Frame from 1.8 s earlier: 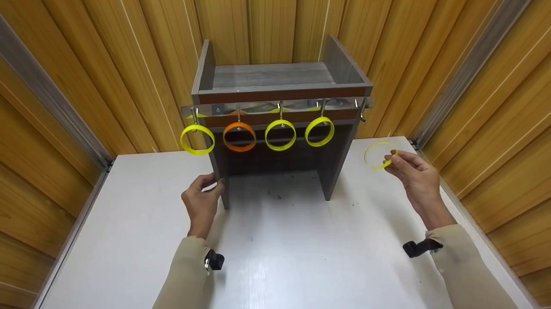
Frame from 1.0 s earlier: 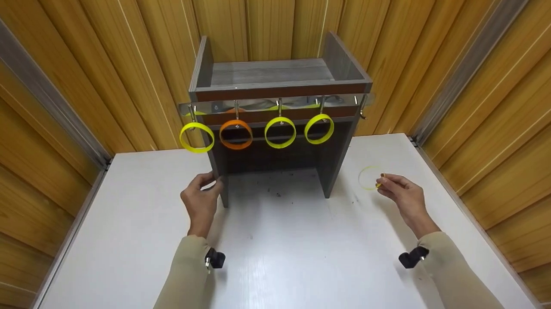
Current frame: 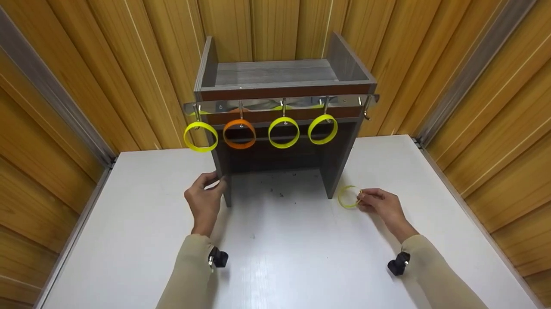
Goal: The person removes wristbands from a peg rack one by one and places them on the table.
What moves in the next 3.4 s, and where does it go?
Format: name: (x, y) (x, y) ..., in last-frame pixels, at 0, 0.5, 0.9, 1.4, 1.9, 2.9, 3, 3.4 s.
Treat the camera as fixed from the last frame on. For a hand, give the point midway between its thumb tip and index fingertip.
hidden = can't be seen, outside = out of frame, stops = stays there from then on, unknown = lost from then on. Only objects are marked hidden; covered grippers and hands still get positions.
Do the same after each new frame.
right hand: (366, 196) (366, 200) (371, 196) (373, 176) (367, 160) (350, 142) (348, 141) (341, 138)

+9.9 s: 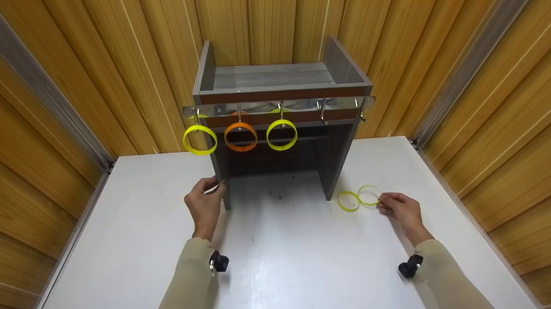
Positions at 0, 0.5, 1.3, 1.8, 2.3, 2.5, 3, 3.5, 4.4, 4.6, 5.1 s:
yellow wristband: (282, 135) (282, 135) (282, 135) (282, 135) (282, 135) (282, 135) (282, 135) (282, 135) (281, 132) (285, 132) (304, 141)
right hand: (387, 198) (386, 203) (381, 187) (363, 174) (340, 165) (331, 161) (314, 152) (301, 145) (301, 138) (306, 139) (325, 145)

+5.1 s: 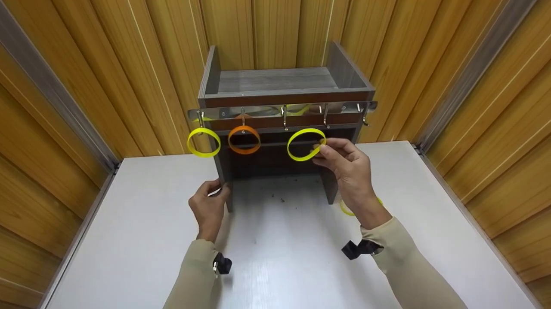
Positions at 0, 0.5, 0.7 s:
yellow wristband: (307, 144) (326, 152) (334, 155)
right hand: (327, 149) (347, 157) (354, 160)

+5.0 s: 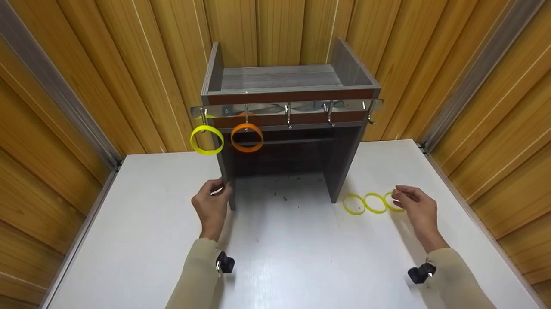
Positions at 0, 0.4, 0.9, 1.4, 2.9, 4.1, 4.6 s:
right hand: (399, 193) (385, 183) (363, 176) (341, 172) (281, 155) (266, 141) (268, 141)

